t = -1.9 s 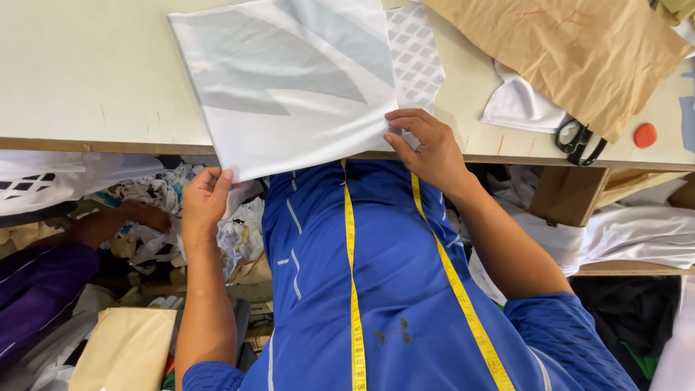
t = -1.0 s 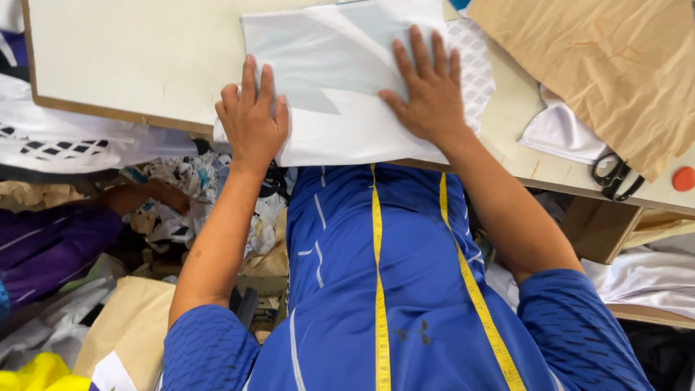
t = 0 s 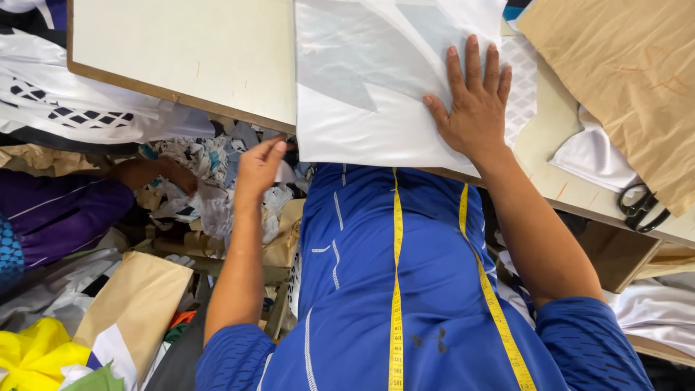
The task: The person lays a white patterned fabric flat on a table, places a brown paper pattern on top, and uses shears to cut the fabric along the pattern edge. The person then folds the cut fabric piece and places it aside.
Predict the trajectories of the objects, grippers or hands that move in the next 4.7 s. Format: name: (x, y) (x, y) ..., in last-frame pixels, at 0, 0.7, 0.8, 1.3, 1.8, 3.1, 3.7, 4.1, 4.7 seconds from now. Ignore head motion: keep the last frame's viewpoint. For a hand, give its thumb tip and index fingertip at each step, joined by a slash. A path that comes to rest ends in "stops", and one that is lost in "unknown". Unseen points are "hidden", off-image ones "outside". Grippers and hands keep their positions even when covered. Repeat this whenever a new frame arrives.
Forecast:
white fabric piece with grey print: (402, 81) (401, 77) (385, 74) (320, 71) (383, 78) (368, 86) (357, 102) (362, 124) outside
narrow white fabric scrap: (285, 172) (293, 164) (294, 163) (259, 166) (296, 169) (293, 168) hidden hidden outside
left hand: (281, 141)/(286, 142) (297, 139)/(300, 140) (281, 132)/(285, 135) (234, 135)/(241, 136) (283, 139)/(284, 140) (277, 135)/(291, 140) (331, 161)/(330, 155) (319, 181)/(319, 176) outside
right hand: (425, 97)/(452, 49) (419, 92)/(450, 45) (404, 87)/(433, 40) (456, 90)/(473, 78) (509, 112)/(520, 106) (372, 144)/(383, 100) (418, 114)/(446, 88) (430, 133)/(453, 103) outside

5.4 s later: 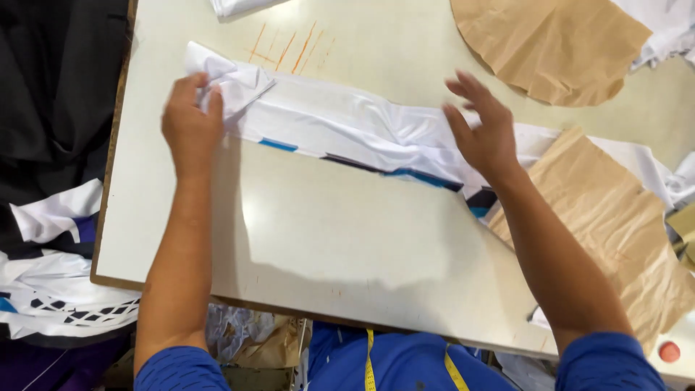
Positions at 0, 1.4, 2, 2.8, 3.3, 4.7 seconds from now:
narrow white fabric scrap: (233, 89) (189, 191) (217, 228) (487, 389) stops
large brown paper pattern with orange marks: (603, 234) (553, 230) (563, 245) (589, 272) stops
left hand: (217, 92)/(211, 82) (300, 214)/(294, 203) (298, 233)/(303, 223) outside outside outside
right hand: (446, 108)/(458, 75) (542, 258)/(569, 240) (551, 262)/(571, 244) outside outside outside

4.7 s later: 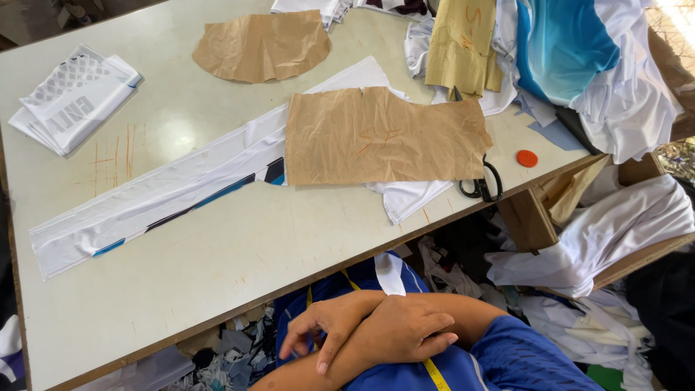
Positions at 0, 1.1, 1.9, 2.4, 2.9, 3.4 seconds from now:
left hand: (451, 336)/(447, 332) (454, 331)/(449, 327) (452, 327)/(450, 321) (454, 328)/(455, 318) (465, 329)/(464, 317) (467, 328)/(468, 320)
right hand: (323, 367)/(286, 362) (324, 366)/(284, 360) (322, 361)/(278, 353) (318, 363)/(276, 354) (308, 359)/(274, 351) (307, 366)/(271, 354)

